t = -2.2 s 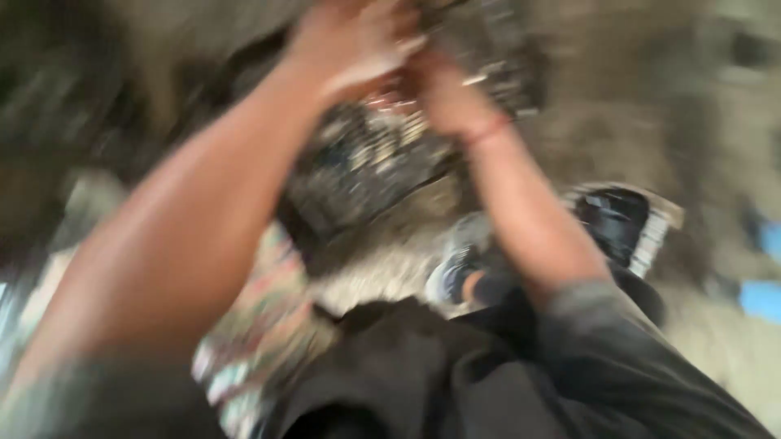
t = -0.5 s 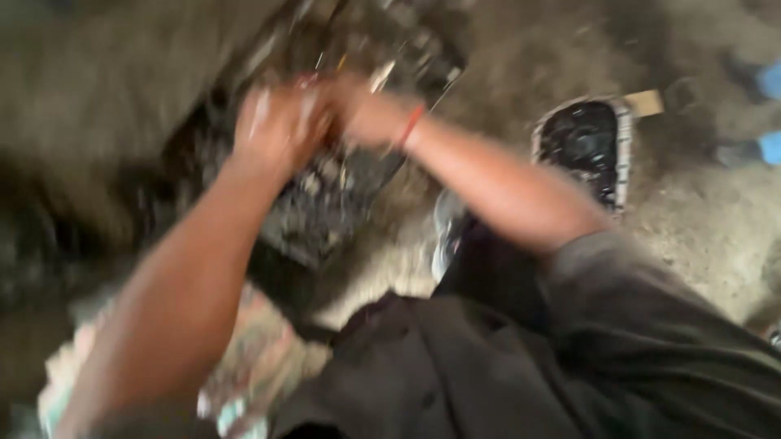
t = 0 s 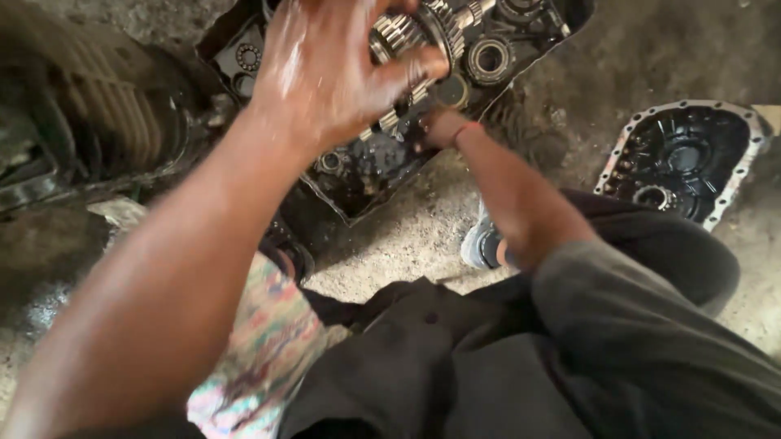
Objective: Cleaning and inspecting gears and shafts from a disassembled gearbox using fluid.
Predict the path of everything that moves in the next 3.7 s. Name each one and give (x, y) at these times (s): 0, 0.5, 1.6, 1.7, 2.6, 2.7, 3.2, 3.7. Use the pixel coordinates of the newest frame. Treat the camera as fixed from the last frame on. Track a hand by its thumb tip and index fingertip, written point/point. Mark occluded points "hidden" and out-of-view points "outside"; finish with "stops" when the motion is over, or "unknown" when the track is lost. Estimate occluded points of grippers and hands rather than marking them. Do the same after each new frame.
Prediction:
right hand: (419, 148)/(425, 132) (393, 126)/(390, 139) (352, 16)/outside (345, 26)/(347, 6) (329, 98)/(300, 24) (327, 115)/(301, 36) (380, 175)/(315, 39) (407, 21)/(370, 3)

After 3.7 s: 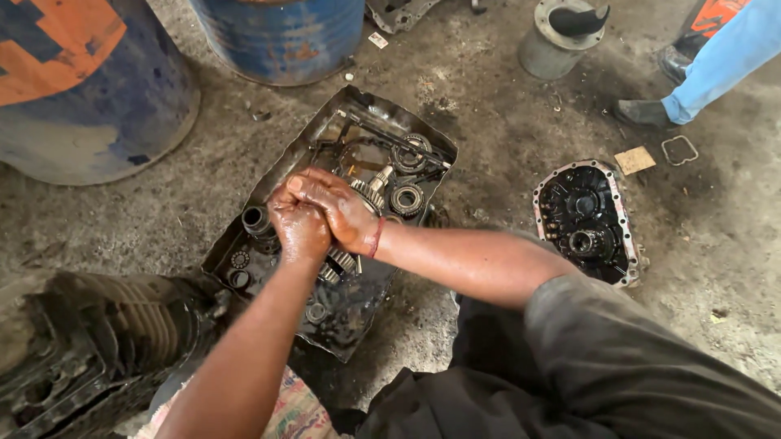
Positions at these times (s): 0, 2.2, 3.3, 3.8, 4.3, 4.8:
steel gearbox shaft with stacked gears: (347, 232) (347, 232) (345, 265) (342, 262) stops
left hand: (317, 193)/(329, 196) (292, 226)/(289, 230) (307, 277)/(311, 284) (337, 289)/(325, 289) (350, 310)/(342, 309) (343, 296)/(333, 300)
right hand: (298, 189)/(286, 191) (322, 251)/(332, 269) (348, 287)/(318, 256) (346, 279)/(319, 250) stops

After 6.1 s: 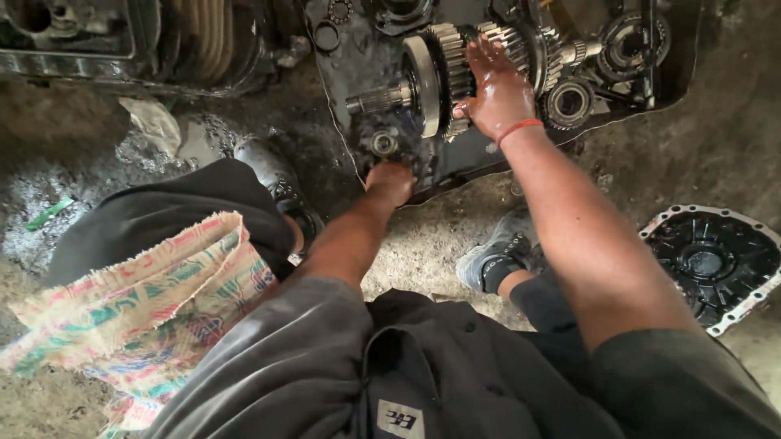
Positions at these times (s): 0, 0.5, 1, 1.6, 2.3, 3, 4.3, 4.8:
steel gearbox shaft with stacked gears: (476, 76) (479, 75) (479, 81) (482, 83) (477, 86) (481, 81) (479, 84) (494, 86)
left hand: (416, 179)/(408, 157) (397, 156)/(403, 142) (398, 147)/(394, 133) (427, 96)/(430, 90) (415, 110)/(406, 83) (415, 108)/(409, 70) (418, 149)/(414, 154) (465, 75)/(428, 64)
right hand: (457, 111)/(472, 43) (461, 108)/(479, 41) (467, 108)/(484, 43) (472, 104)/(484, 45) (474, 106)/(486, 48) (469, 104)/(487, 46) (469, 115)/(482, 49) (479, 100)/(485, 52)

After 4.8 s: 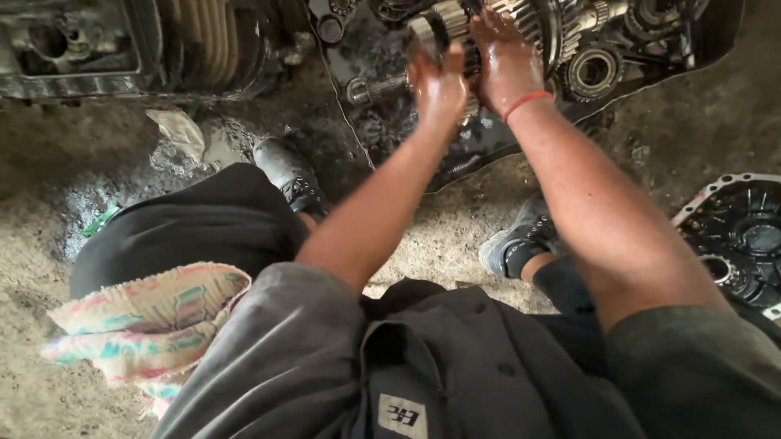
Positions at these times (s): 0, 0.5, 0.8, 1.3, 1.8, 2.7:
steel gearbox shaft with stacked gears: (491, 54) (482, 56) (483, 52) (486, 46) (496, 49) outside
left hand: (455, 45)/(417, 37) (438, 24)/(432, 32) (441, 77)/(436, 68) (454, 102)/(435, 96) (448, 25)/(434, 41) outside
right hand: (474, 71)/(475, 16) (467, 82)/(473, 21) (470, 79)/(473, 20) (475, 82)/(482, 5) (477, 84)/(482, 9) (507, 49)/(524, 11)

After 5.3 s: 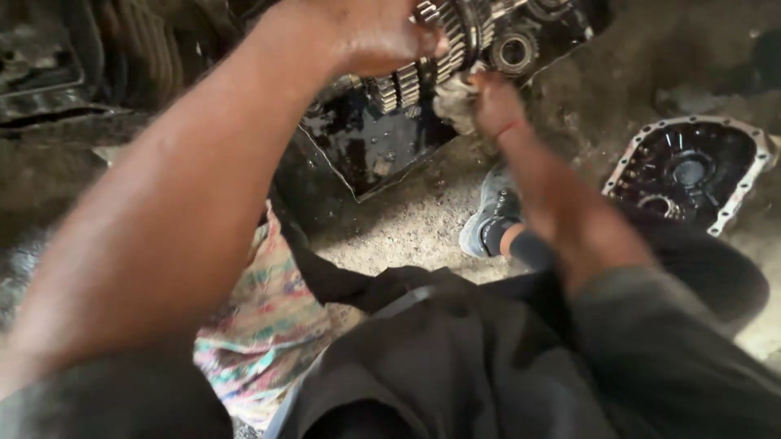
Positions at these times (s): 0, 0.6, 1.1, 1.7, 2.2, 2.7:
left hand: (438, 52)/(431, 6) (428, 68)/(417, 20) (414, 62)/(397, 16) (413, 23)/outside (403, 25)/(390, 36) (390, 5)/(373, 29)
right hand: (474, 96)/(470, 75) (425, 132)/(423, 119) (409, 143)/(407, 132) (384, 70)/(386, 47) (414, 75)/(415, 56) (435, 107)/(442, 92)

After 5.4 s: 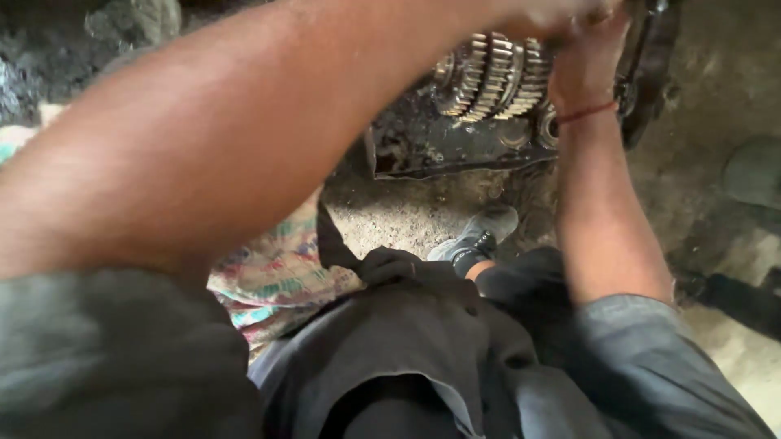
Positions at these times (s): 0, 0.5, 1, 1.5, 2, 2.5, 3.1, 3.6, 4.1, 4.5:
right hand: (553, 5)/outside (513, 27)/outside (510, 42)/(530, 15) (509, 47)/(539, 11) (511, 45)/(538, 10) (509, 46)/(534, 17) (510, 48)/(534, 17) (509, 51)/(532, 23) (511, 51)/(532, 26) (511, 53)/(533, 30)

